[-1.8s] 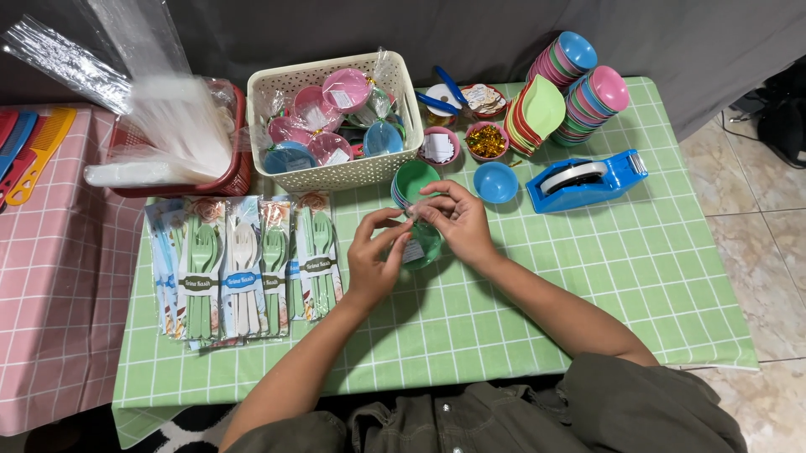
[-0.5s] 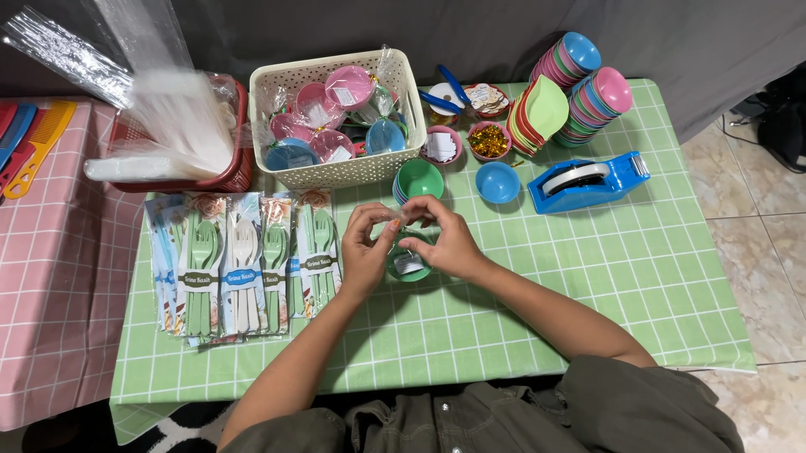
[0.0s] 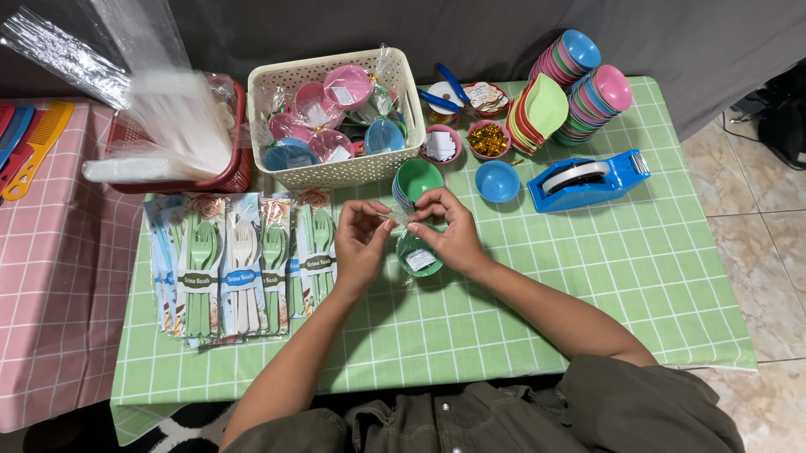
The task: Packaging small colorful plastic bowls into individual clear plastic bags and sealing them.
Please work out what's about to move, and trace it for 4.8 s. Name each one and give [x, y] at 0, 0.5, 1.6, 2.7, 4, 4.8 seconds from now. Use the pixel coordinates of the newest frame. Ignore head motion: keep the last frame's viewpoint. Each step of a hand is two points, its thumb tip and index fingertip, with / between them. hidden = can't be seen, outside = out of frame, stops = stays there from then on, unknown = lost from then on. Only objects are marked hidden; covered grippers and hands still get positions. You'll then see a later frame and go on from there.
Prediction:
green bowl in clear bag with label: [419, 253] [416, 261] [400, 246] [332, 135] [342, 133] [342, 133]
left hand: [389, 219]/[378, 216] [377, 230]/[408, 202] [400, 226]/[395, 217] [305, 99]/[290, 86] [362, 224]/[363, 221] [356, 228]/[359, 225]
right hand: [406, 226]/[417, 206] [402, 243]/[408, 209] [405, 221]/[407, 206] [598, 103]/[594, 104] [487, 208]/[489, 207] [490, 207]/[489, 208]

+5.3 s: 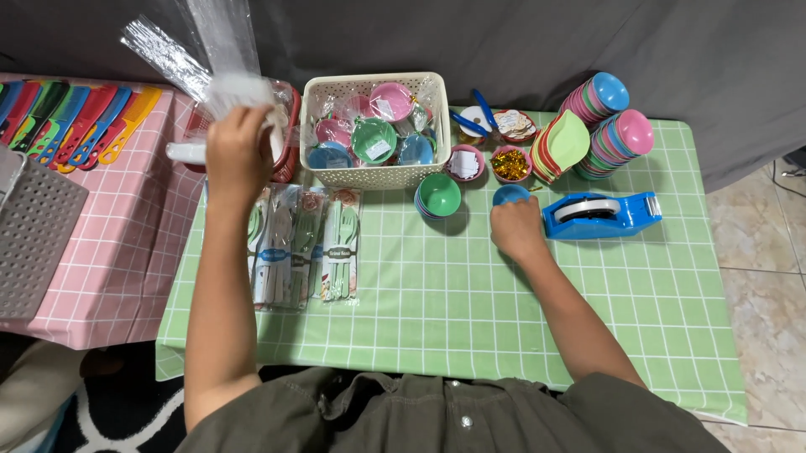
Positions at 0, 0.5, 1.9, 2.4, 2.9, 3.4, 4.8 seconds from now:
small blue plastic bowl: [511, 199] [511, 199] [511, 199] [511, 199] [511, 199] [514, 205] [470, 206]
left hand: [269, 128]/[272, 111] [222, 90]/[243, 98] [452, 246]/[460, 212] [451, 252]/[444, 216] [436, 235]/[432, 239] [443, 244]/[441, 248] [446, 247]/[446, 241]
right hand: [503, 227]/[503, 228] [509, 223]/[506, 231] [466, 231]/[453, 218] [454, 242]/[458, 239] [466, 235]/[468, 234] [518, 200]/[523, 182] [493, 196]/[486, 186]

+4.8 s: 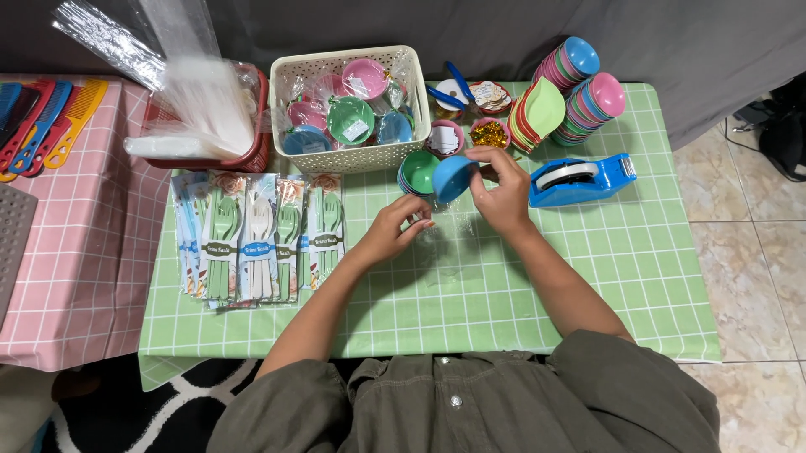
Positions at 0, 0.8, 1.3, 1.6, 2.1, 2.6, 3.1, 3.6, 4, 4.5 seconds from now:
small blue plastic bowl: [453, 177] [441, 194] [423, 188] [424, 189] [425, 196] [428, 202] [404, 200] [411, 219] [418, 223] [426, 218]
clear plastic bag: [451, 249] [448, 244] [428, 238] [425, 237] [425, 238] [434, 238] [399, 238] [403, 251] [408, 258] [416, 256]
left hand: [432, 221]/[431, 217] [428, 216]/[431, 208] [411, 199]/[412, 179] [404, 196]/[391, 163] [404, 189]/[411, 171] [409, 195]/[416, 178] [384, 182]/[391, 175] [403, 201]/[411, 199] [412, 206]/[421, 201] [412, 205]/[420, 193]
right hand: [475, 166]/[467, 156] [457, 179]/[448, 173] [440, 202]/[438, 164] [438, 190]/[434, 157] [440, 185]/[430, 166] [443, 183]/[432, 174] [465, 159]/[460, 155] [469, 159]/[465, 156] [447, 140]/[439, 127] [456, 129]/[454, 108]

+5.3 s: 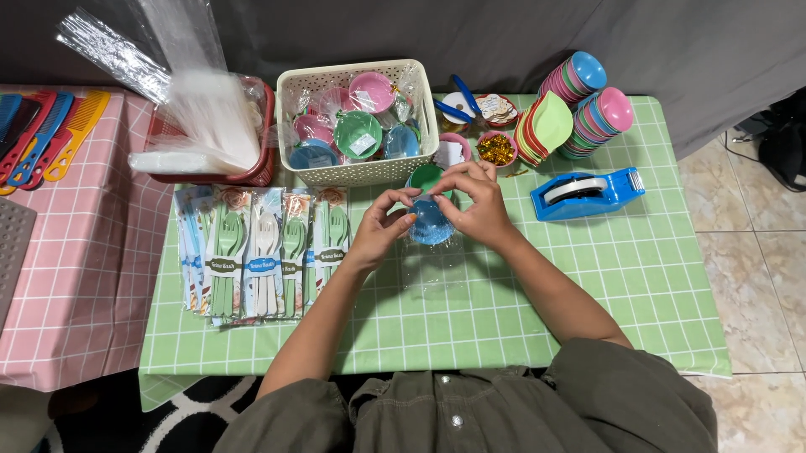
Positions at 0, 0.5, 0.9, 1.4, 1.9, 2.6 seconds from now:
small blue plastic bowl: [431, 220] [432, 226] [432, 221] [427, 219] [425, 234] [410, 258]
clear plastic bag: [433, 247] [435, 256] [437, 255] [436, 253] [429, 248] [411, 251]
small white paper label: [431, 198] [434, 212] [430, 217] [426, 215] [426, 233] [408, 253]
left hand: [416, 216]/[412, 209] [419, 220]/[418, 205] [419, 217]/[416, 196] [402, 203]/[399, 204] stops
right hand: [435, 196]/[434, 193] [446, 207]/[445, 206] [441, 199]/[433, 193] [440, 219]/[421, 187] [428, 219]/[421, 206] [415, 237]/[412, 234]

